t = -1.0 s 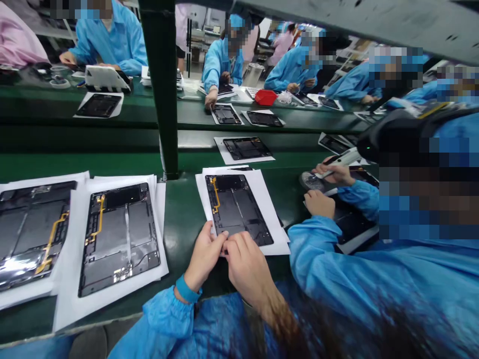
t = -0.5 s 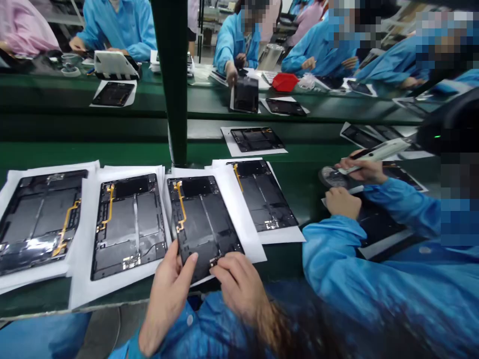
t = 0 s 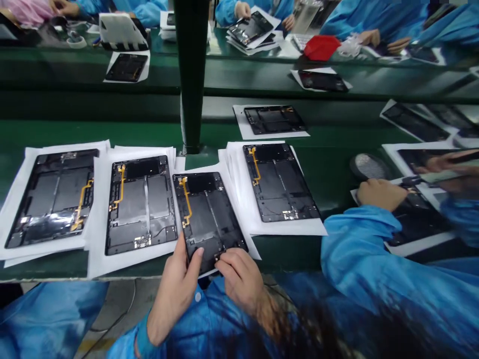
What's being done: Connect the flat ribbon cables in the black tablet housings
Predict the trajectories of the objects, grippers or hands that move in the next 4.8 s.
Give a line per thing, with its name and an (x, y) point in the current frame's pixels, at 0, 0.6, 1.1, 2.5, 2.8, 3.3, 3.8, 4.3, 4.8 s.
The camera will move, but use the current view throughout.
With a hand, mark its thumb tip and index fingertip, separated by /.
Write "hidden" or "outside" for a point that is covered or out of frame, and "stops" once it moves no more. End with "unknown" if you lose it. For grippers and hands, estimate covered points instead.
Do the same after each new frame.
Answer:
white foam sheet: (232, 199) (205, 171) stops
left hand: (196, 251)/(208, 256) (186, 266)/(184, 253) (187, 257)/(188, 248) (187, 263)/(188, 258) (188, 261)/(189, 258) (187, 263)/(194, 259) (178, 261)/(185, 255) (184, 260)/(185, 260) (183, 260)/(185, 259)
right hand: (228, 266)/(213, 265) (208, 267)/(207, 262) (207, 254)/(202, 258) (198, 258)/(198, 258) (198, 255)/(196, 258) (196, 255)/(194, 259) stops

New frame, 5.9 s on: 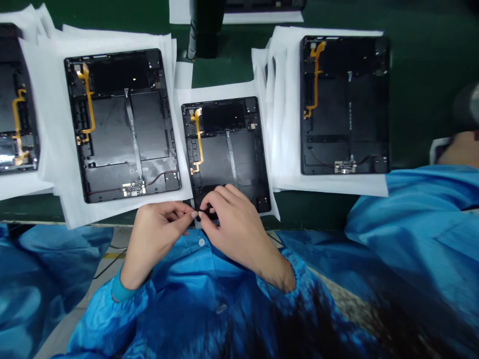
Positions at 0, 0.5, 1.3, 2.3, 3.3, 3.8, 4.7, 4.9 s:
black tweezers: hidden hidden hidden hidden (215, 229) (214, 229) (226, 232) (231, 232)
left hand: (194, 213)/(195, 217) (200, 212)/(195, 214) (198, 211)/(195, 214) (197, 212)/(193, 213) (195, 213)/(193, 211) (196, 212)/(194, 212) (187, 222)/(196, 216) (189, 222)/(194, 218)
right hand: (205, 211)/(205, 213) (210, 223)/(200, 215) (211, 220)/(206, 212) (215, 218)/(207, 210) (210, 217)/(205, 214) (210, 218)/(205, 213) (219, 221)/(211, 209) (223, 222)/(215, 209)

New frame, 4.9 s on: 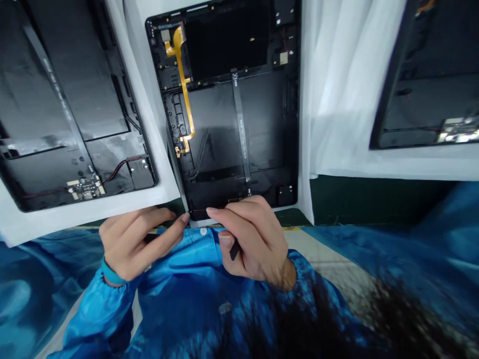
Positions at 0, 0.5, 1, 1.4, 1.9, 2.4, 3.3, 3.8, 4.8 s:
black tweezers: (234, 248) (214, 244) stops
left hand: (178, 224)/(183, 220) (179, 221)/(187, 216) (178, 224)/(183, 220) (178, 223)/(183, 217) (178, 226)/(185, 222) (182, 215)/(181, 223) (187, 214)/(187, 217) (186, 215)/(188, 219) (191, 217)/(185, 220)
right hand: (223, 230)/(210, 212) (214, 224)/(199, 213) (213, 225)/(194, 217) (210, 227)/(191, 219) (216, 225)/(192, 216) (217, 227)/(197, 213) (213, 226)/(195, 214) (216, 228)/(196, 216) (214, 224)/(198, 215)

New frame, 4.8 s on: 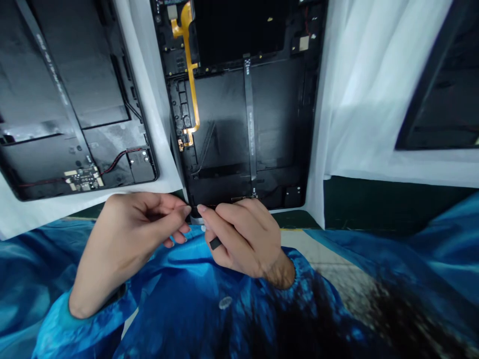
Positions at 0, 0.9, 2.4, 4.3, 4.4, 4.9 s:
black tweezers: (215, 242) hidden (254, 254) hidden (265, 242) (260, 251)
left hand: (192, 213)/(186, 216) (188, 215)/(185, 214) (211, 202)/(182, 223) (212, 204)/(175, 223) (213, 204)/(175, 223) (208, 204)/(177, 226)

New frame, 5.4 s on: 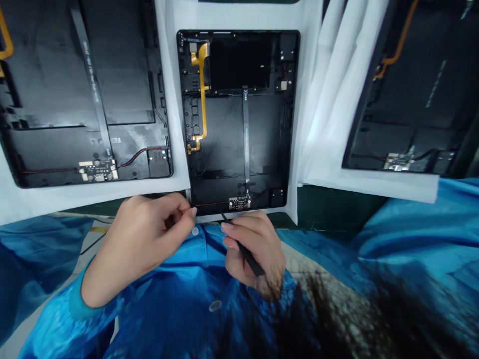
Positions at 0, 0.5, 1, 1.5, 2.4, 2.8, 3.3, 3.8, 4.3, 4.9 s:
black tweezers: (243, 248) (220, 242) (224, 240) (224, 239) (224, 240) (225, 238) (234, 228) (248, 224) stops
right hand: (226, 237)/(218, 227) (207, 231)/(197, 220) (209, 227)/(199, 221) (208, 228)/(201, 220) (207, 229)/(202, 220) (207, 227)/(201, 218) (217, 216)/(206, 214) (227, 210)/(213, 214) (222, 215)/(217, 213) (222, 214)/(212, 212)

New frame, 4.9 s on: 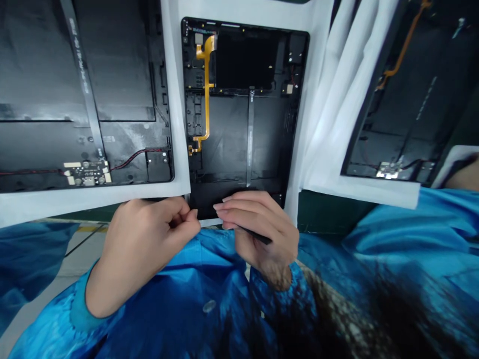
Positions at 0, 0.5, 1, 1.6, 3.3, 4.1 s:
black tweezers: (251, 231) (262, 234) (265, 231) (270, 227) hidden (260, 247)
left hand: (187, 211)/(179, 230) (190, 213)/(179, 231) (189, 212)/(179, 229) (206, 222)/(211, 220) (212, 223)/(224, 209) (209, 220)/(219, 212)
right hand: (223, 220)/(215, 219) (238, 216)/(227, 217) (242, 214)/(231, 218) (245, 210)/(238, 215) unknown

